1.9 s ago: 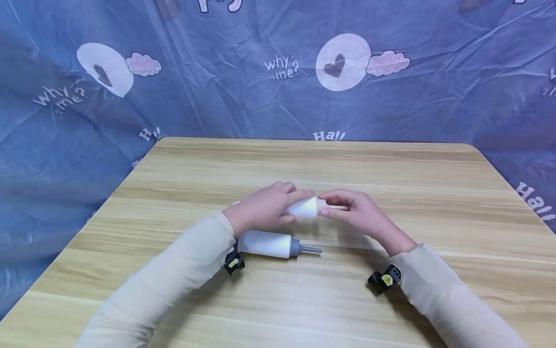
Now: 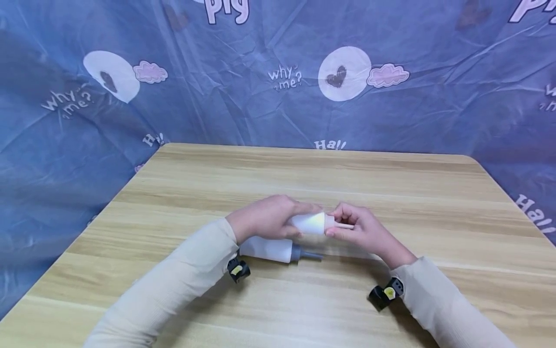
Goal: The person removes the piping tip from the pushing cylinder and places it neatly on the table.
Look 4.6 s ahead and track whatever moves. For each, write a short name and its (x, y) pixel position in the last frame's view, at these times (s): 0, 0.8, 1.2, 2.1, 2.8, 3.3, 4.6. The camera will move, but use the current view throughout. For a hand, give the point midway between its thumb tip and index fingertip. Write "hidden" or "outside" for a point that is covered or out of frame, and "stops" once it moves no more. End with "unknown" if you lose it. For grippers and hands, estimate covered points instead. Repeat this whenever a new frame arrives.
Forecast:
right hand: (334, 230) (336, 233) (333, 229) (332, 222) (332, 222) (333, 214) (329, 224)

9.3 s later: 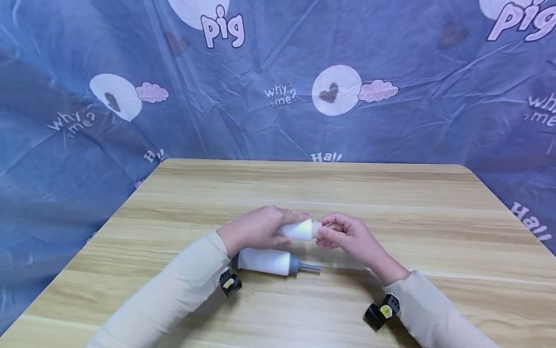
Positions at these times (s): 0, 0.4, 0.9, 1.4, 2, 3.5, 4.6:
white cylinder with pink end: (283, 230) (282, 229) (282, 230) (278, 229) (268, 228) (262, 230) (256, 229)
left hand: (307, 232) (306, 231) (305, 232) (301, 231) (292, 230) (283, 235) (290, 226)

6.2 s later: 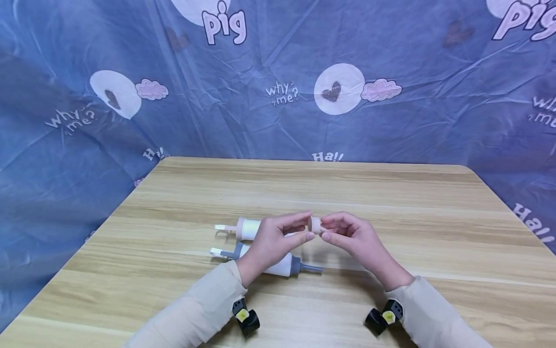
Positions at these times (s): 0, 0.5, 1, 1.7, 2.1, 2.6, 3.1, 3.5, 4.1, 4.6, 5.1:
pink screw ring: (315, 225) (311, 222) (312, 225) (316, 233) (319, 236) (319, 239) (318, 232) (326, 226) (369, 228) (402, 237) (402, 237)
pink piping tip: (327, 229) (325, 224) (325, 224) (305, 235) (307, 236) (307, 238) (306, 233) (316, 228) (338, 225) (370, 225) (375, 232)
left hand: (320, 225) (315, 223) (315, 225) (320, 232) (322, 237) (322, 240) (321, 233) (331, 228) (354, 227) (383, 227) (390, 235)
right hand: (328, 230) (336, 226) (337, 223) (328, 238) (332, 243) (332, 244) (326, 234) (334, 230) (379, 229) (408, 235) (408, 236)

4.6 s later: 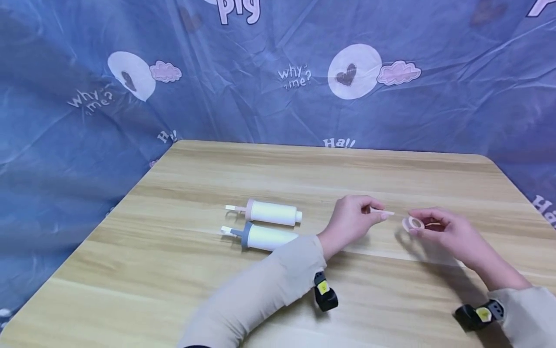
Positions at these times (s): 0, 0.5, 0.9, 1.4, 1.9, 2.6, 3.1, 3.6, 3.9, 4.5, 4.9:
white cylinder with gray ends: (270, 239) (270, 239) (270, 239) (270, 239) (270, 239) (270, 239) (270, 239) (275, 237) (276, 238) (273, 240) (283, 240)
pink piping tip: (381, 212) (386, 219) (386, 221) (386, 224) (383, 223) stops
left hand: (394, 214) (401, 223) (400, 226) (395, 226) (393, 226) (364, 212) (311, 230) (292, 242) (294, 245) (294, 246) (305, 246)
right hand: (419, 224) (419, 224) (416, 225) (416, 226) (415, 224) (417, 213) (385, 209) (373, 220) (371, 223) (360, 232) (345, 235)

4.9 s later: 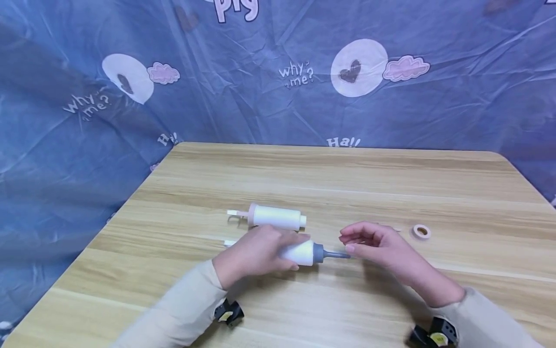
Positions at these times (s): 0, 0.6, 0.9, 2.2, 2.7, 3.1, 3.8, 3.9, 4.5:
white cylinder with gray ends: (284, 251) (295, 249) (298, 250) (303, 253) (300, 251) (301, 248) stops
left hand: (308, 255) (322, 253) (325, 255) (332, 261) (329, 259) (329, 253) (328, 256) (328, 254) (326, 250)
right hand: (350, 243) (336, 251) (336, 253) (344, 264) (339, 256) (344, 250) (341, 257) (341, 256) (344, 247)

